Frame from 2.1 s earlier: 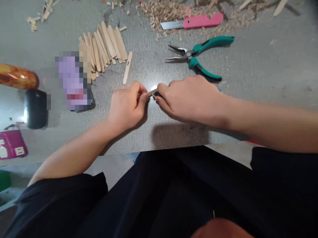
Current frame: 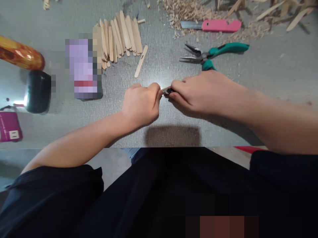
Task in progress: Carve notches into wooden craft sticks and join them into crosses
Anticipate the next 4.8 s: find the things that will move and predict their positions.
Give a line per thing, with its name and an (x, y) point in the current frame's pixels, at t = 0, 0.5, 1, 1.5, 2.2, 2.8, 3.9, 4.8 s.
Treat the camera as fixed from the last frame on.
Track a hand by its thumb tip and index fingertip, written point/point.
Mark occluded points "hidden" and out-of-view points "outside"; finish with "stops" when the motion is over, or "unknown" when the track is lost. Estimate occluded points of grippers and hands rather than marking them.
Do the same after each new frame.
blue utility knife: (169, 92) (170, 92) (169, 85) (170, 84) (179, 88) (179, 93) (242, 114) (233, 118)
notched wooden craft stick: (163, 91) (155, 79) (159, 82) (163, 90) (168, 95) (169, 95) (168, 95) (171, 95)
left hand: (159, 92)/(155, 98) (153, 85)/(151, 90) (152, 83)/(149, 91) (156, 93)/(157, 94) (161, 102)/(160, 104) (159, 103)/(163, 104) (156, 101)/(157, 115) (157, 104)/(162, 106)
right hand: (169, 97)/(174, 100) (172, 98)/(172, 95) (170, 85)/(182, 95) (170, 85)/(184, 97) (180, 88)/(190, 99) (180, 96)/(186, 104) (185, 97)/(189, 105) (182, 95)/(186, 103)

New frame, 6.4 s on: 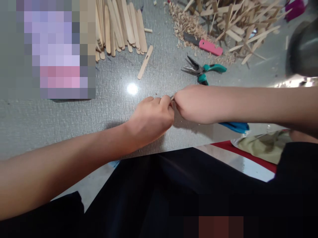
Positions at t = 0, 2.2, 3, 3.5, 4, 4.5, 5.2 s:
blue utility knife: (233, 126) hidden (206, 122) (207, 121) (204, 124) (211, 126) (216, 120)
notched wooden craft stick: (172, 99) (171, 101) (184, 84) (197, 90) (194, 92) (196, 96) (205, 96)
left hand: (157, 108)/(161, 117) (159, 113)/(161, 110) (187, 91)/(177, 99) (210, 95)/(186, 102) (201, 101)/(186, 106) (202, 105)/(187, 110) (220, 103)/(188, 109)

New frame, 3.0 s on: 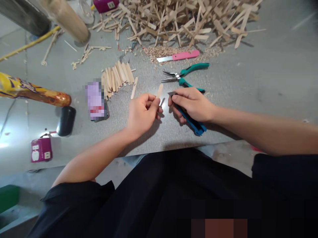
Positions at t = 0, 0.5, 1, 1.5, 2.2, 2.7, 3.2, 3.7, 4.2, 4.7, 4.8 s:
blue utility knife: (190, 119) (191, 118) (191, 121) (196, 122) (191, 115) (190, 115) (192, 117) (195, 117) (197, 117) (197, 116) (198, 115)
notched wooden craft stick: (159, 93) (169, 94) (171, 96) (172, 99) (172, 97) (170, 96) (172, 97) stops
left hand: (163, 98)/(158, 105) (176, 96)/(168, 105) (175, 101)/(170, 108) (176, 105)/(171, 111) (179, 100)/(167, 111) (177, 99)/(169, 108) (178, 101)/(169, 109) (177, 101)/(173, 108) stops
right hand: (167, 99)/(171, 106) (171, 102)/(179, 108) (171, 104)/(179, 111) (169, 105)/(178, 113) (167, 103)/(176, 114) (168, 101)/(178, 111) (166, 101)/(178, 111) (167, 101)/(177, 110) stops

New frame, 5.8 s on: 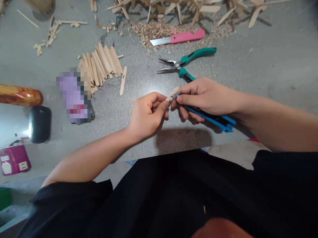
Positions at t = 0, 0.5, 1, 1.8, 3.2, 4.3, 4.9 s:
blue utility knife: (206, 116) (201, 115) (200, 115) (197, 111) (199, 121) (204, 129) (205, 124)
right hand: (166, 103)/(175, 111) (166, 98)/(177, 109) (172, 96)/(178, 109) (170, 83)/(179, 97) (170, 99)/(183, 110) (169, 105)/(177, 110) (167, 99)/(175, 106)

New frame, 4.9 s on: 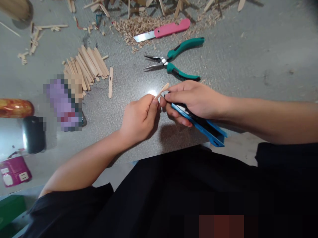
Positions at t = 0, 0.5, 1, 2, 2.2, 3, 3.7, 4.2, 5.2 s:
blue utility knife: (196, 122) (199, 123) (200, 119) (185, 127) (185, 124) (187, 124) (187, 108) (189, 110) (172, 86)
left hand: (158, 98)/(153, 113) (157, 103)/(153, 112) (157, 101)/(150, 114) (159, 96)/(152, 114) (158, 97)/(150, 115) (160, 97)/(150, 115) (161, 102)/(156, 117) (158, 100)/(158, 115) (160, 108)/(158, 119)
right hand: (155, 98)/(164, 106) (160, 100)/(163, 106) (155, 100)/(163, 109) (158, 98)/(165, 108) (159, 97)/(165, 106) (158, 98)/(165, 107) (150, 94)/(169, 100) (157, 93)/(173, 100) (160, 90)/(170, 88)

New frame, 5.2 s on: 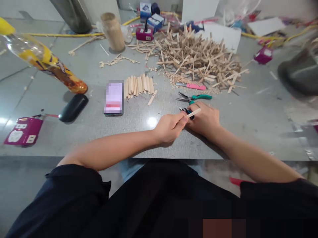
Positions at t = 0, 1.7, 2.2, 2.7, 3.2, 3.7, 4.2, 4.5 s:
blue utility knife: (189, 113) (203, 132) stops
notched wooden craft stick: (191, 114) (172, 89) (178, 97) (178, 98) (178, 104) (180, 105) (196, 111) (196, 115)
plain wooden craft stick: hidden (188, 99) (184, 102) (184, 104) (184, 107) (184, 107) (187, 111) hidden
left hand: (188, 119)/(181, 127) (173, 92)/(169, 102) (179, 102)/(172, 107) (179, 103)/(171, 108) (178, 110)/(171, 114) (182, 112)/(173, 114) (197, 116)/(183, 117) (201, 122)/(186, 119)
right hand: (183, 112)/(187, 114) (195, 93)/(194, 103) (187, 100)/(185, 106) (185, 102)/(178, 107) (182, 104)/(182, 111) (183, 104)/(178, 111) (188, 108)/(181, 108) (196, 113)/(183, 113)

